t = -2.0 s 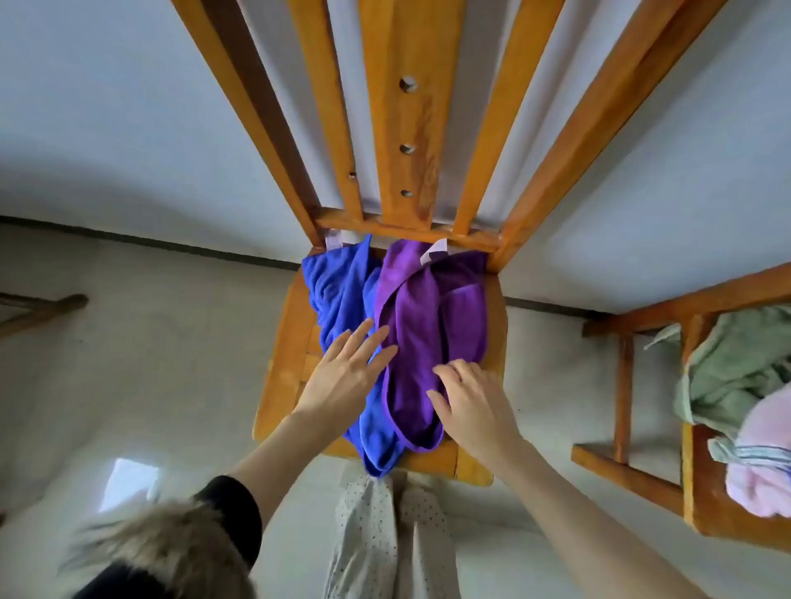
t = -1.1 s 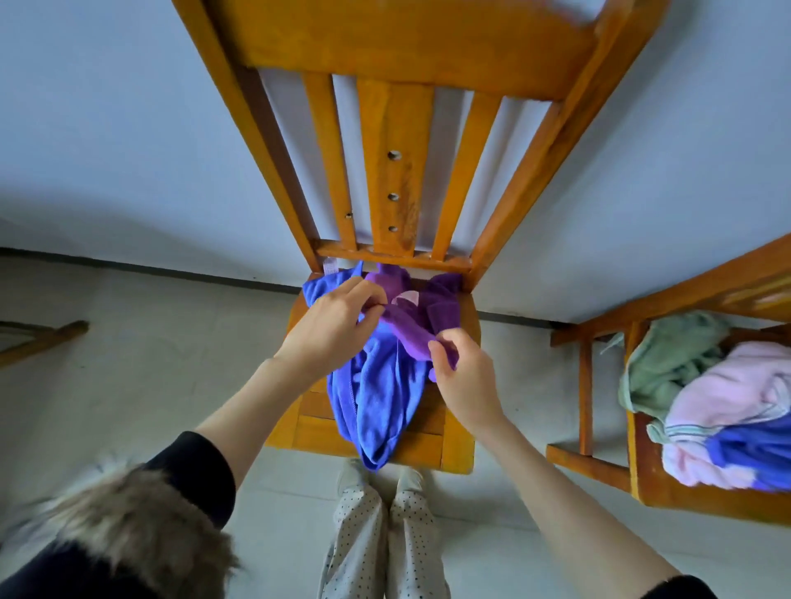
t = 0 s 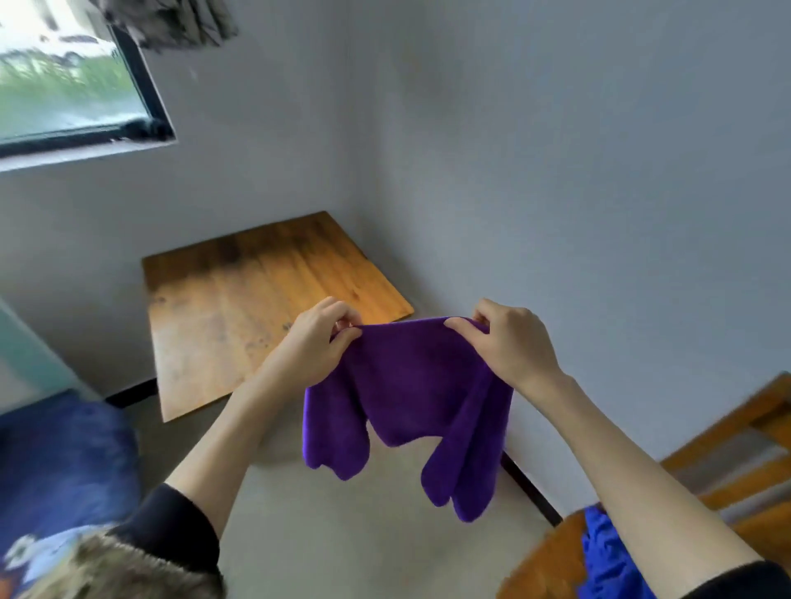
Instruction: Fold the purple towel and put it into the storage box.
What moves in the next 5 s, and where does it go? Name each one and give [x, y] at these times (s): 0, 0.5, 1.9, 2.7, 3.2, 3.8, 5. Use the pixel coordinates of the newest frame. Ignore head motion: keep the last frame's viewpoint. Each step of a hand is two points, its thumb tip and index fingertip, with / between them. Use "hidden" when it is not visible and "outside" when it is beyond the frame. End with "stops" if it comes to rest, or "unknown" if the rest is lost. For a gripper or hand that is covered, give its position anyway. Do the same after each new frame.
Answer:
purple towel: [408, 389] [273, 307] [257, 283] [254, 296] [252, 296] [260, 305] [260, 294]
left hand: [353, 331]/[358, 330] [216, 250]/[221, 254] [182, 278]/[187, 273] [179, 295]/[175, 286] [205, 305]/[193, 290] [291, 301]/[278, 275] [303, 295]/[299, 278]
right hand: [445, 319]/[487, 337] [337, 239]/[336, 245] [270, 248]/[275, 244] [253, 304]/[255, 287] [231, 302]/[238, 283] [320, 278]/[323, 270] [324, 271]/[329, 274]

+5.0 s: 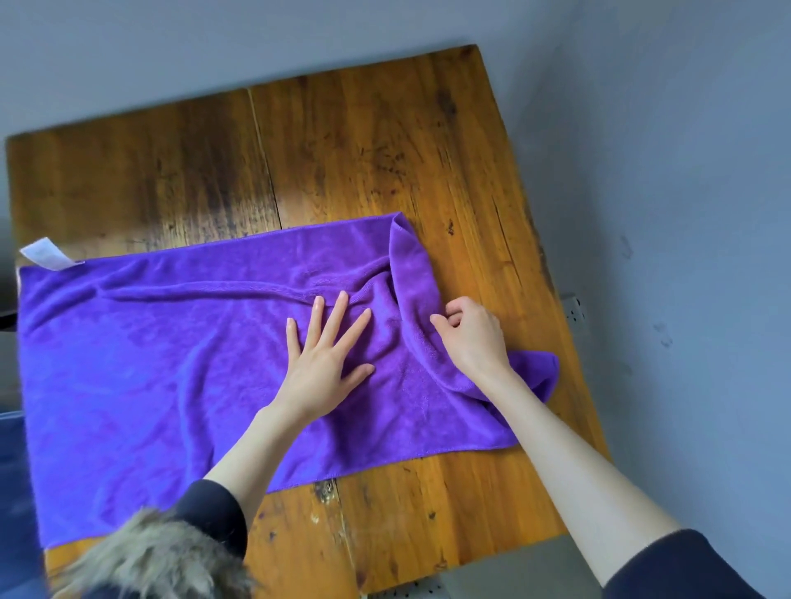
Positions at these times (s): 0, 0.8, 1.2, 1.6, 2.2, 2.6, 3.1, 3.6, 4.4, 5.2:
purple towel: [266, 358] [303, 353] [320, 345] [329, 334] [322, 326] [294, 345] [146, 402] [113, 403] [238, 359] [295, 379]
left hand: [369, 364]/[365, 307] [389, 322]/[387, 276] [431, 313]/[419, 239] [441, 275]/[443, 260] [489, 274]/[473, 264] [430, 240]/[435, 246] [142, 253]/[159, 252] outside [232, 381]/[199, 328] [213, 446]/[197, 434]
right hand: [432, 312]/[441, 310] [537, 251]/[556, 240] [570, 241]/[569, 245] [519, 259]/[515, 249] [510, 358]/[532, 334] [508, 348]/[515, 347] [195, 421]/[204, 416] [51, 444]/[72, 427] [309, 420]/[317, 346] [297, 470]/[294, 399]

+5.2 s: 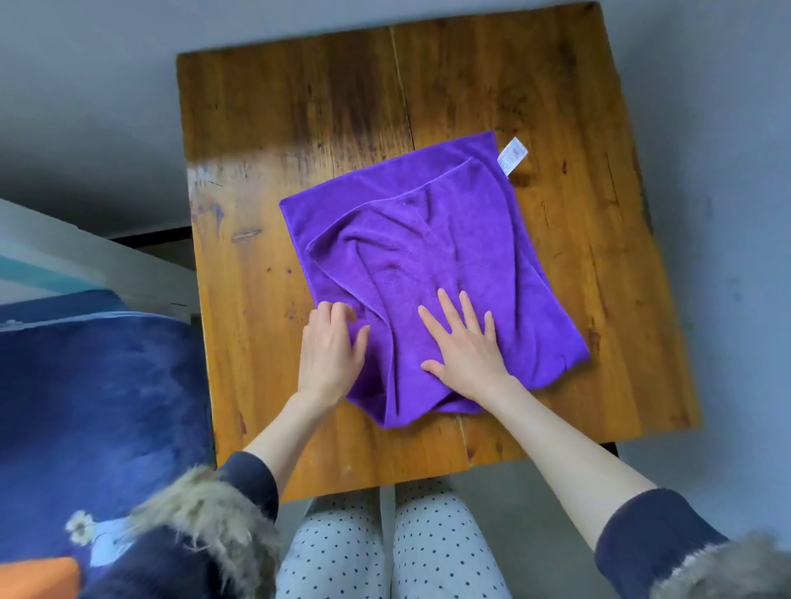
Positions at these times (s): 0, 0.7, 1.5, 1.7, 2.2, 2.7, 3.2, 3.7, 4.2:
purple towel: [430, 282] [426, 279] [430, 294] [428, 293] [434, 293] [441, 274] [433, 290] [432, 291] [417, 267]
left hand: [362, 328]/[348, 318] [352, 338]/[346, 337] [318, 346]/[319, 356] [321, 269]/[322, 265] [341, 223]/[334, 229] [312, 169]/[324, 174] [324, 183]/[318, 181] [317, 198]/[311, 185] [253, 161]/[253, 167]
right hand: [421, 361]/[422, 302] [405, 338]/[426, 285] [437, 319]/[450, 302] [473, 242]/[478, 229] [493, 188]/[493, 179] [543, 152]/[543, 150] [506, 154]/[509, 156] [496, 166]/[500, 163] [552, 131]/[548, 129]

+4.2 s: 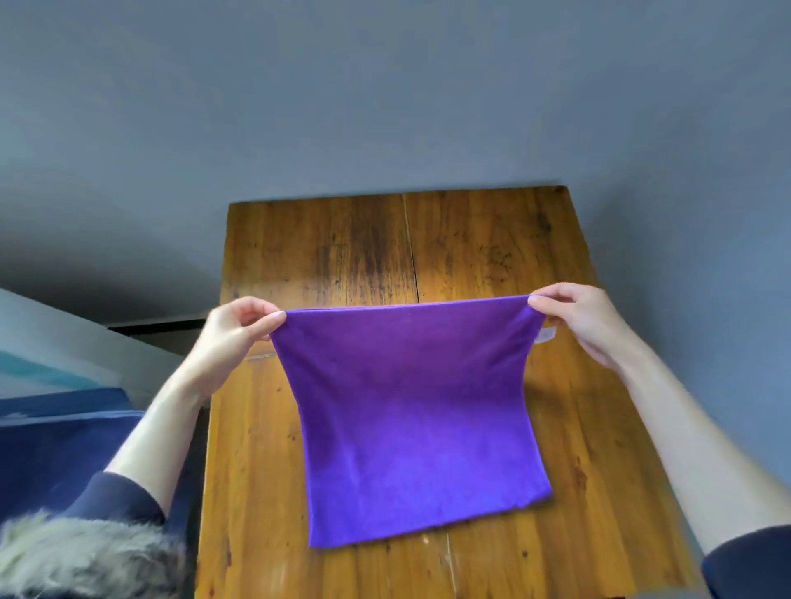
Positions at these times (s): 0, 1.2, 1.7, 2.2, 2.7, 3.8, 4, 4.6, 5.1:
purple towel: [414, 414] [346, 349] [339, 224] [372, 419] [382, 424] [382, 404] stops
left hand: [283, 312]/[283, 318] [116, 234]/[127, 231] [87, 160]/[93, 152] [230, 460]/[235, 464] [250, 391]/[256, 388] [369, 388]/[367, 358] [342, 391]/[338, 359] [276, 410]/[268, 389] [279, 406]/[275, 416]
right hand: [528, 302]/[524, 301] [566, 206]/[545, 199] [614, 127]/[594, 112] [531, 421]/[518, 414] [513, 376]/[503, 375] [399, 390]/[406, 356] [433, 387]/[447, 354] [373, 439]/[380, 397] [358, 433]/[369, 396]

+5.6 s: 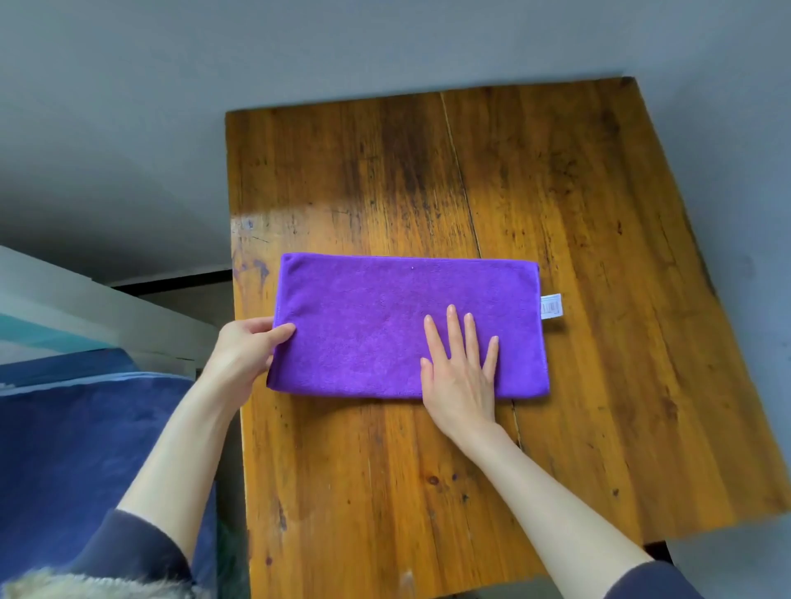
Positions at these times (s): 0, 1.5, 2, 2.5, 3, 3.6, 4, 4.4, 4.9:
purple towel: [410, 327] [481, 327] [476, 327] [475, 329] [476, 328] [476, 328] [476, 328] [477, 329] [470, 350]
left hand: [294, 322]/[292, 319] [472, 348]/[447, 310] [485, 354]/[469, 313] [499, 329]/[487, 282] [453, 313]/[451, 278] [465, 357]/[455, 310] [457, 369]/[455, 332] [421, 325]/[405, 310] [428, 348]/[405, 331]
right hand: [423, 357]/[431, 312] [520, 338]/[531, 343] [531, 336]/[526, 339] [541, 275]/[533, 279] [490, 311]/[494, 279] [504, 326]/[516, 288] [504, 357]/[512, 316] [526, 325]/[542, 317] [512, 332]/[521, 346]

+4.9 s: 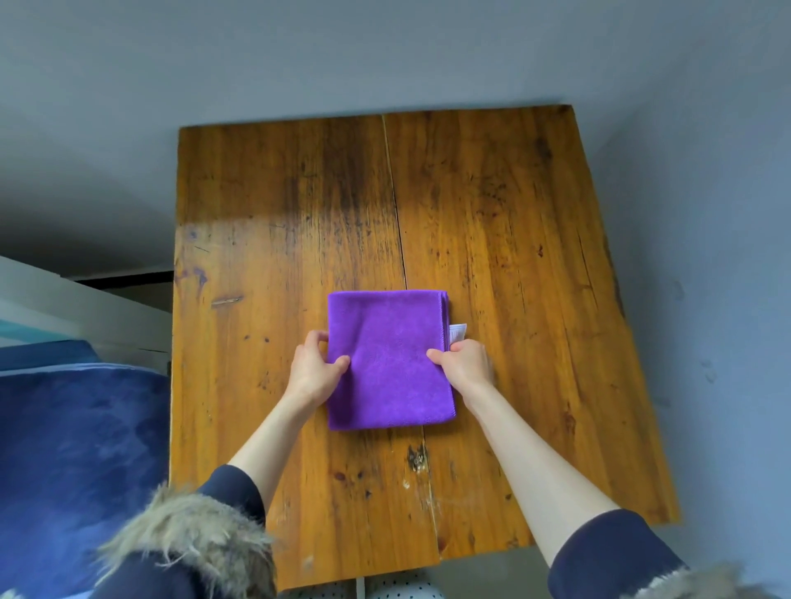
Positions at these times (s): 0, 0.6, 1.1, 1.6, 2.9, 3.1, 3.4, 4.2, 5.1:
purple towel: [389, 359] [358, 432] outside outside outside outside outside stops
left hand: [347, 356]/[331, 339] [304, 435]/[295, 418] outside outside outside outside outside outside outside
right hand: [429, 345]/[439, 358] [403, 408]/[401, 393] [135, 568]/[120, 552] outside outside outside outside outside outside

